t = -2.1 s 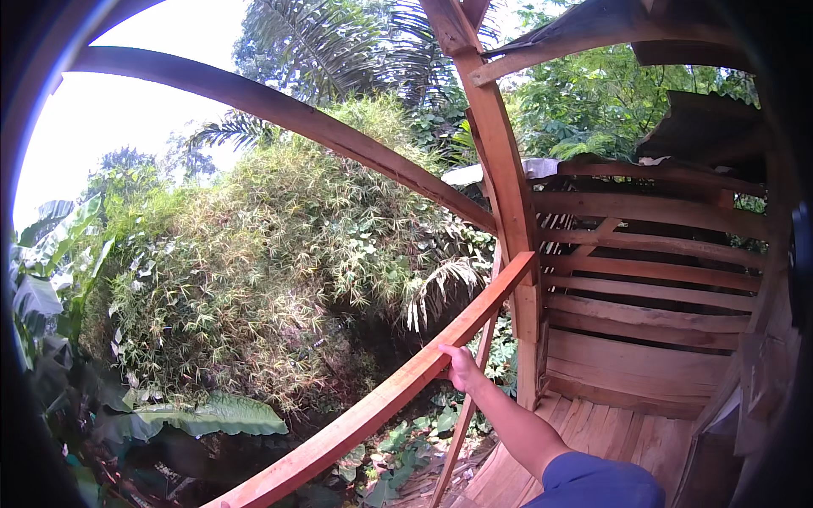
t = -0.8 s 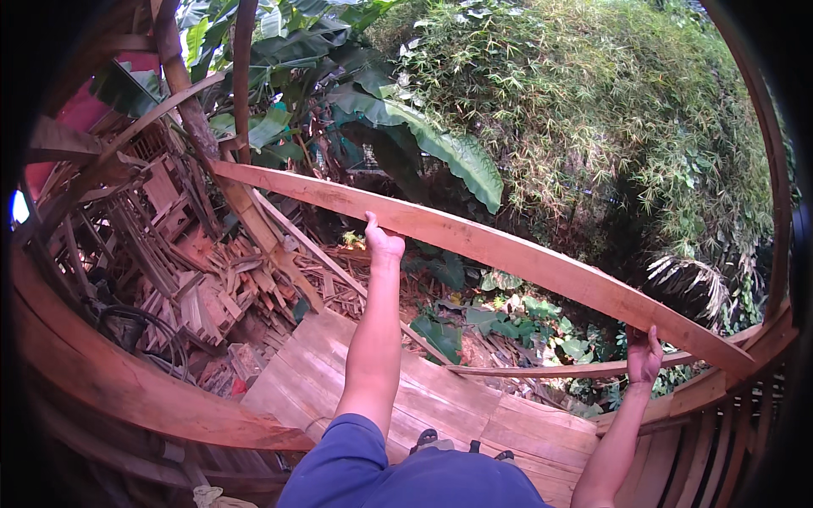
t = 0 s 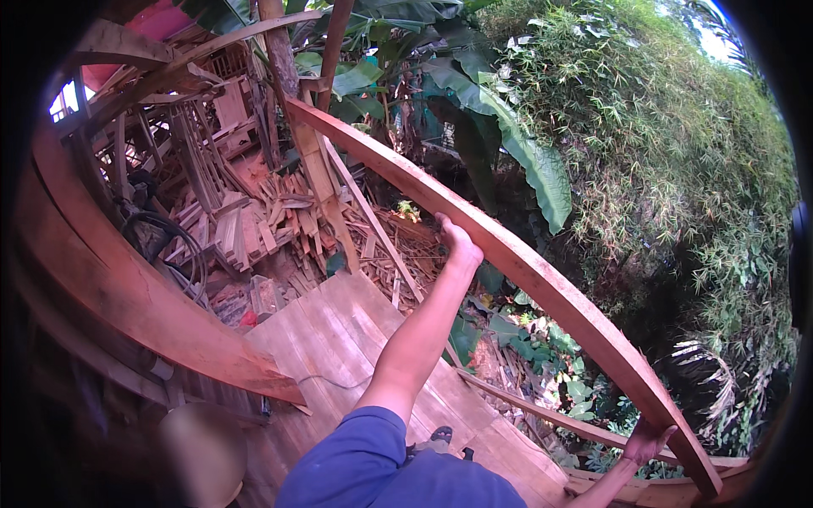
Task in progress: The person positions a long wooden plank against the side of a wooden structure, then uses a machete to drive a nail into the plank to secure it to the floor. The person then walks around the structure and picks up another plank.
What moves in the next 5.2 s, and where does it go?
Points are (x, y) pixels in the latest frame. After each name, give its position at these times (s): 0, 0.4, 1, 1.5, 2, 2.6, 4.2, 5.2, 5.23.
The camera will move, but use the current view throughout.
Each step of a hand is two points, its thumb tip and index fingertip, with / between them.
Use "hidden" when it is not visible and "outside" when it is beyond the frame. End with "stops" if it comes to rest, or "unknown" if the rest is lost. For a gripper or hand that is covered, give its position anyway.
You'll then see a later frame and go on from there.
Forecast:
long reddish wooden plank: (523, 267) (512, 264) (607, 357) (626, 382) (641, 405) (646, 414) (541, 334) (443, 179) (443, 179)
left hand: (432, 215)/(458, 204) (433, 222)/(459, 210) (422, 200)/(435, 197) unknown
right hand: (676, 429)/(672, 408) (678, 433)/(674, 412) (669, 422)/(663, 402) (661, 485)/(657, 463) (685, 490)/(697, 472) (692, 487)/(703, 473) (644, 499)/(636, 499) (481, 422)/(484, 427) (479, 423)/(483, 424)

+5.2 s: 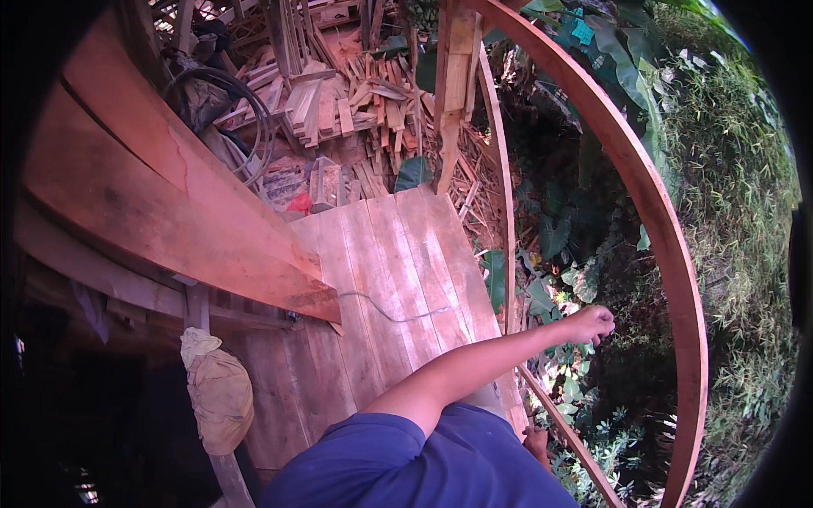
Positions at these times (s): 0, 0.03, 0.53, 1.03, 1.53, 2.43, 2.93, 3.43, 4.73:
long reddish wooden plank: (658, 210) (658, 210) (658, 210) (658, 210) (658, 210) (604, 141) (614, 149) (618, 160) (620, 165)
left hand: (614, 326)/(611, 324) (595, 336)/(591, 333) (437, 258)/(431, 257) (418, 204)/(414, 210) (452, 117)/(452, 123) (491, 20)/(504, 21) (502, 33)/(515, 30) (497, 23)/(506, 21) (506, 20)/(509, 23)
right hand: (526, 427)/(525, 433) (524, 428)/(526, 430) (516, 326)/(518, 328) (479, 219)/(480, 217) (480, 270)/(483, 273) (456, 8)/(459, 4) outside outside outside/(500, 7)

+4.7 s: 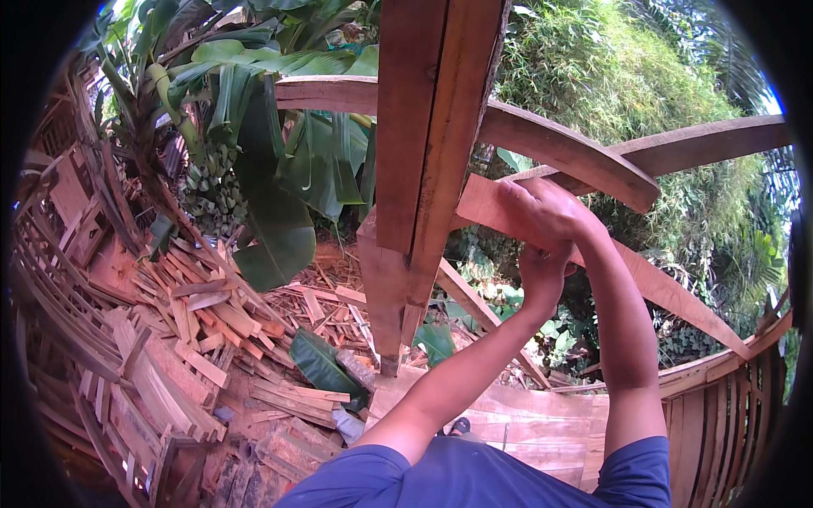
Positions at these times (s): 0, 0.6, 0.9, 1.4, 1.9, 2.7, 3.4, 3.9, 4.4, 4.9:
long reddish wooden plank: (629, 269) (627, 264) (617, 266) (612, 282) (649, 335) (519, 325) (529, 345) (563, 343) (630, 338) (670, 336)
left hand: (568, 237)/(563, 235) (571, 236)/(565, 233) (560, 248)/(555, 221) (603, 281)/(593, 257) (612, 288)/(604, 260) (539, 319)/(529, 294) (520, 309)/(493, 292) (511, 302)/(501, 293) (467, 271)/(457, 259) (473, 249)/(457, 240)
right hand: (506, 188)/(514, 194) (498, 202)/(515, 194) (500, 246)/(520, 204) (536, 229)/(565, 216) (584, 251)/(596, 258) (617, 394)/(592, 400) (617, 390)/(603, 386) (688, 391)/(679, 385) (703, 370)/(693, 361) (707, 355)/(701, 348)

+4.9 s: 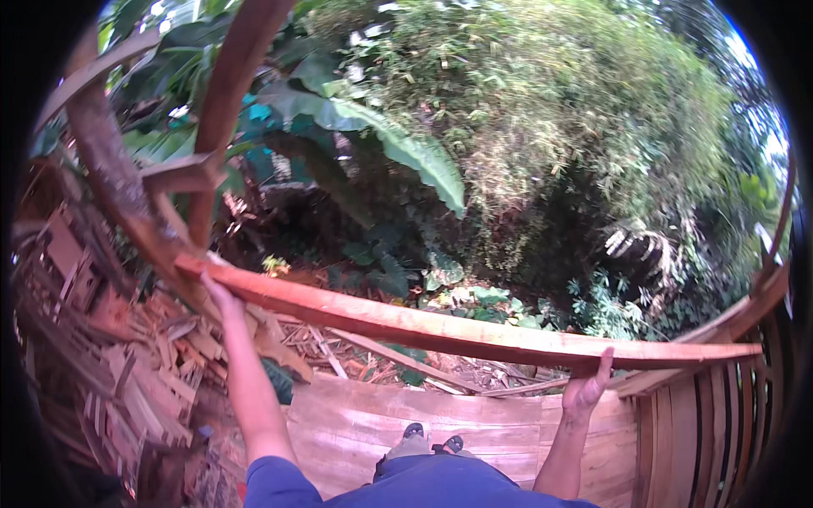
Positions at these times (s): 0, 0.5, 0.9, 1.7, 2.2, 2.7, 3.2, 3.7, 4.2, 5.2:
long reddish wooden plank: (451, 334) (612, 311) (635, 284) (635, 286) (538, 289) (391, 305) (524, 307) (608, 310) (593, 318) (415, 308)
left hand: (206, 267)/(221, 261) (256, 224)/(267, 225) (268, 220)/(278, 221) (272, 218)/(281, 220) (194, 266)/(210, 260) (190, 278)/(201, 277) (180, 275)/(193, 266) (232, 236)/(242, 235) (235, 235)/(243, 235) (310, 316)/(280, 300)
right hand: (611, 350)/(604, 337) (600, 309)/(605, 307) (618, 288)/(619, 284) (599, 290)/(603, 283) (602, 287)/(607, 279) (621, 297)/(609, 288) (594, 302)/(593, 296) (586, 306)/(596, 304) (575, 318)/(584, 317) (602, 319)/(590, 308)

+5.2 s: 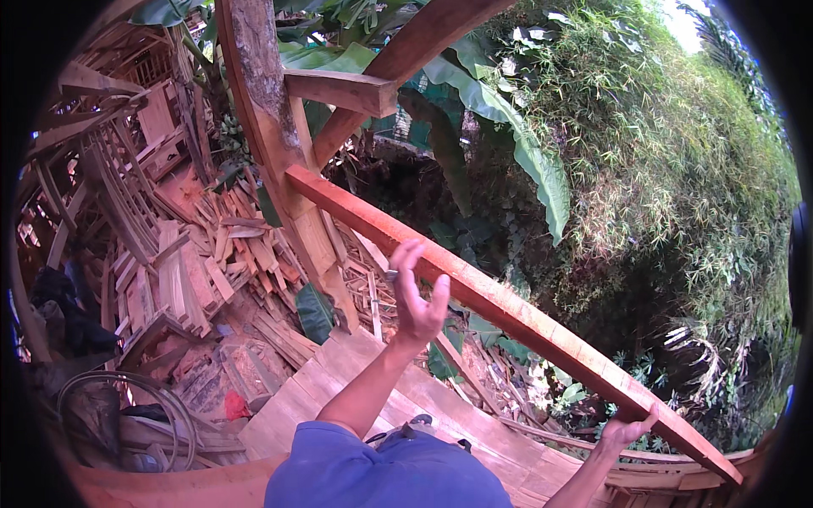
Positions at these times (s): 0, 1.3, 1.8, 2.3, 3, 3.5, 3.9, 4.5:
long reddish wooden plank: (514, 315) (710, 441) (713, 446) (720, 460) (703, 454) (711, 457) (667, 452) (724, 459)
left hand: (441, 279)/(421, 250) (684, 437)/(693, 418) (681, 438)/(693, 419) (675, 440)/(684, 412) (680, 436)/(665, 421) (706, 443)/(698, 425) (697, 442)/(688, 427) (709, 445)/(706, 437)
right hand: (658, 407)/(652, 392) (616, 409)/(623, 397) (680, 484)/(674, 484) (730, 475)/(729, 459) (726, 470)/(724, 459) (724, 472)/(721, 461) (706, 497)/(705, 497) unknown

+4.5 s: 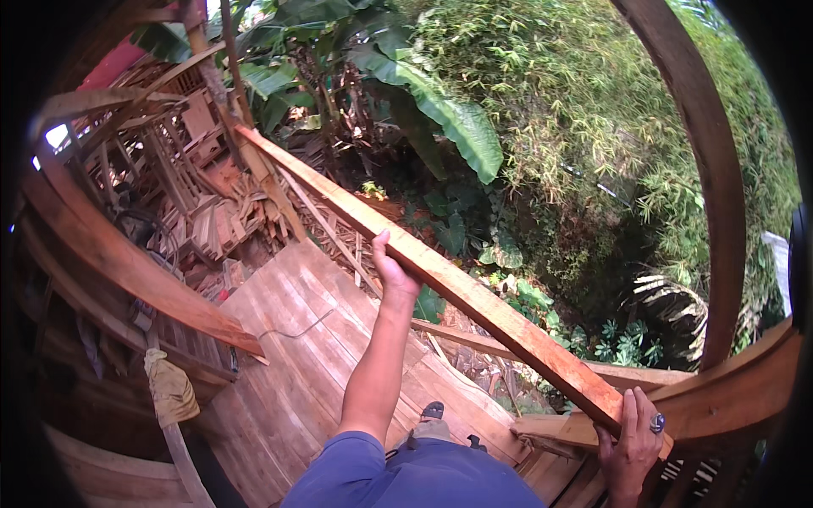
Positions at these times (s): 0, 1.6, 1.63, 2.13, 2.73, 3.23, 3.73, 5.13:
long reddish wooden plank: (438, 273) (520, 334) (518, 333) (493, 312) (367, 237) (330, 265) (316, 273) (279, 230)
left hand: (385, 232)/(402, 232) (361, 222)/(375, 220) (360, 221)/(373, 219) (364, 228)/(380, 223) (390, 253)/(406, 244) (387, 310)/(387, 307) (341, 306)/(355, 309) (366, 353)/(369, 351)
right hand: (604, 427)/(629, 397) (580, 410)/(601, 384) (573, 407)/(594, 381) (522, 355)/(528, 325) (548, 378)/(564, 336) (479, 435)/(503, 408) (452, 450)/(470, 433) (307, 272)/(320, 284)

